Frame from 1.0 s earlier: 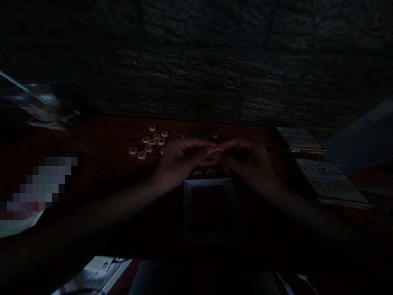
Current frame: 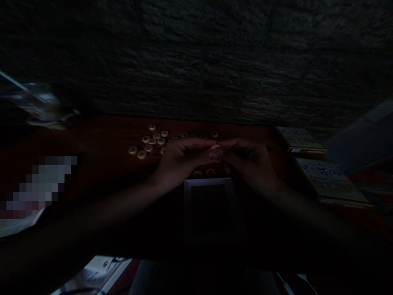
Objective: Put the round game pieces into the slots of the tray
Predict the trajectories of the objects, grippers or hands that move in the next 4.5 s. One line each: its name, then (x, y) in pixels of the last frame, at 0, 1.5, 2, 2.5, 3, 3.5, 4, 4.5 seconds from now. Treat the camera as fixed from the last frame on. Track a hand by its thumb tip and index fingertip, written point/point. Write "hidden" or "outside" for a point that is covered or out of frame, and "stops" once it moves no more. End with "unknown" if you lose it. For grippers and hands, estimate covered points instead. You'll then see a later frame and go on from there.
round wooden game piece with dark character: (216, 148) (214, 147) (215, 149) (213, 154) (197, 191) (195, 190) (193, 189) (191, 188)
left hand: (220, 154)/(218, 143) (215, 145)/(213, 142) (219, 148)/(219, 143) (208, 138)/(211, 140) (204, 141)/(208, 146) (200, 154)/(206, 159) (200, 155)/(205, 160) (194, 147)/(197, 152)
right hand: (215, 150)/(215, 148) (215, 156)/(214, 142) (216, 158)/(211, 143) (212, 164)/(210, 153) (199, 192)/(192, 189) (199, 192)/(192, 194) (199, 193)/(192, 192) (200, 184)/(194, 181)

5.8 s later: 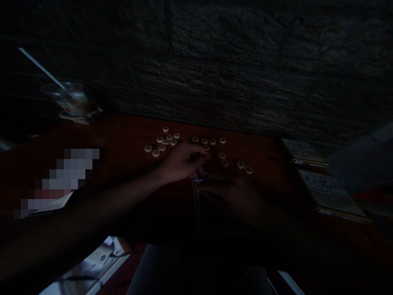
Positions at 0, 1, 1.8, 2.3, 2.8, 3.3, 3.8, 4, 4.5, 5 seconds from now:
round wooden game piece with red character: hidden hidden (222, 139) (226, 155) (228, 153) (228, 154) (228, 154) (229, 156) (228, 152) (228, 152)
left hand: (210, 158)/(212, 162) (197, 146)/(199, 143) (229, 144)/(222, 138) (231, 158)/(229, 153) (234, 155)/(229, 149) (234, 157)/(230, 151) (234, 162)/(230, 153) (233, 165)/(231, 154) (234, 158)/(231, 148) (234, 155)/(231, 149)
right hand: (205, 192)/(199, 193) (238, 150)/(233, 155) (234, 152)/(228, 157) (228, 151)/(225, 152) (229, 152)/(227, 153) (230, 151)/(226, 155) (226, 156)/(226, 153) (225, 156)/(227, 158) (228, 155)/(225, 153) (229, 153)/(226, 154)

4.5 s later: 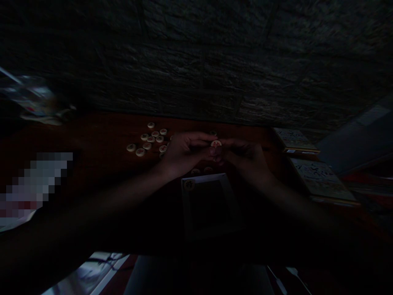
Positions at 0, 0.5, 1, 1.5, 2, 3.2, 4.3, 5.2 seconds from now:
right hand: (215, 149)/(213, 147) (217, 146)/(215, 147) (214, 151)/(216, 152) (215, 145)/(214, 148) (216, 146)/(215, 147) (219, 142)/(217, 147) (216, 144)/(215, 145) (212, 152)/(213, 146)

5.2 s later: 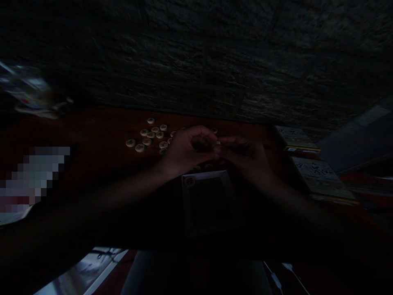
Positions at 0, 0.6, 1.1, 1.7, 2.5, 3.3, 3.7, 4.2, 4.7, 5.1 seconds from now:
left hand: (224, 156)/(217, 144) (224, 149)/(220, 139) (224, 149)/(218, 141) (223, 146)/(219, 142) (223, 143)/(220, 137) (222, 143)/(221, 141) (226, 153)/(222, 143) (221, 142)/(219, 138) (222, 142)/(220, 140) (223, 148)/(221, 139)
right hand: (214, 149)/(214, 142) (217, 145)/(217, 140) (219, 142)/(215, 142) (215, 151)/(215, 144) (221, 139)/(215, 144) (215, 148)/(218, 145) (218, 143)/(219, 145) (218, 143)/(215, 140) (216, 147)/(218, 144) (219, 144)/(218, 142)

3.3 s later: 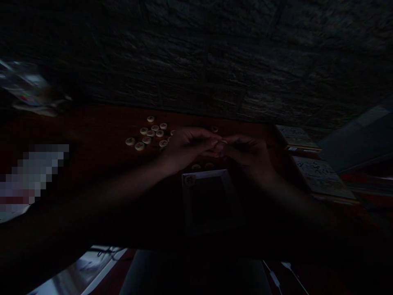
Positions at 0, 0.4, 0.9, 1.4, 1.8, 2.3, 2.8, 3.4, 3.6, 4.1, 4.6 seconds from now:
round wooden game piece with red character: (221, 143) (220, 144) (218, 143) (221, 143) (220, 142) (218, 140) (220, 142) (218, 142) (218, 143) (219, 143) (213, 152)
left hand: (223, 142)/(222, 140) (226, 151)/(223, 141) (222, 140)/(220, 137) (223, 140)/(221, 139) (224, 147)/(222, 138) (220, 140)/(218, 134) (223, 142)/(223, 139) (220, 139)/(223, 138) (220, 140)/(222, 139) (219, 137)/(218, 139) (210, 128)/(208, 125)
right hand: (216, 147)/(219, 144) (219, 142)/(219, 144) (219, 142)/(216, 139) (217, 145)/(219, 143) (220, 143)/(218, 141) (218, 148)/(219, 133) (216, 151)/(215, 138) (218, 149)/(216, 138) (218, 149)/(216, 138) (217, 151)/(217, 140) (212, 160)/(211, 153)

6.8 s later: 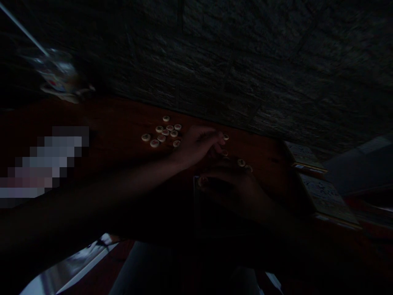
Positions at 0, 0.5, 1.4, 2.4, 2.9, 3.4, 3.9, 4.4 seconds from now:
left hand: (223, 134)/(224, 144) (223, 134)/(224, 145) (219, 124)/(223, 134) (221, 113)/(219, 121) (184, 103)/(191, 107) (205, 136)/(214, 136) (207, 142)/(213, 139) (212, 139)/(215, 137)
right hand: (204, 185)/(201, 182) (203, 188)/(198, 184) (236, 151)/(231, 146) (274, 132)/(264, 130) (254, 145)/(246, 142) (250, 147)/(242, 144) (246, 147)/(238, 143) (243, 147)/(236, 142)

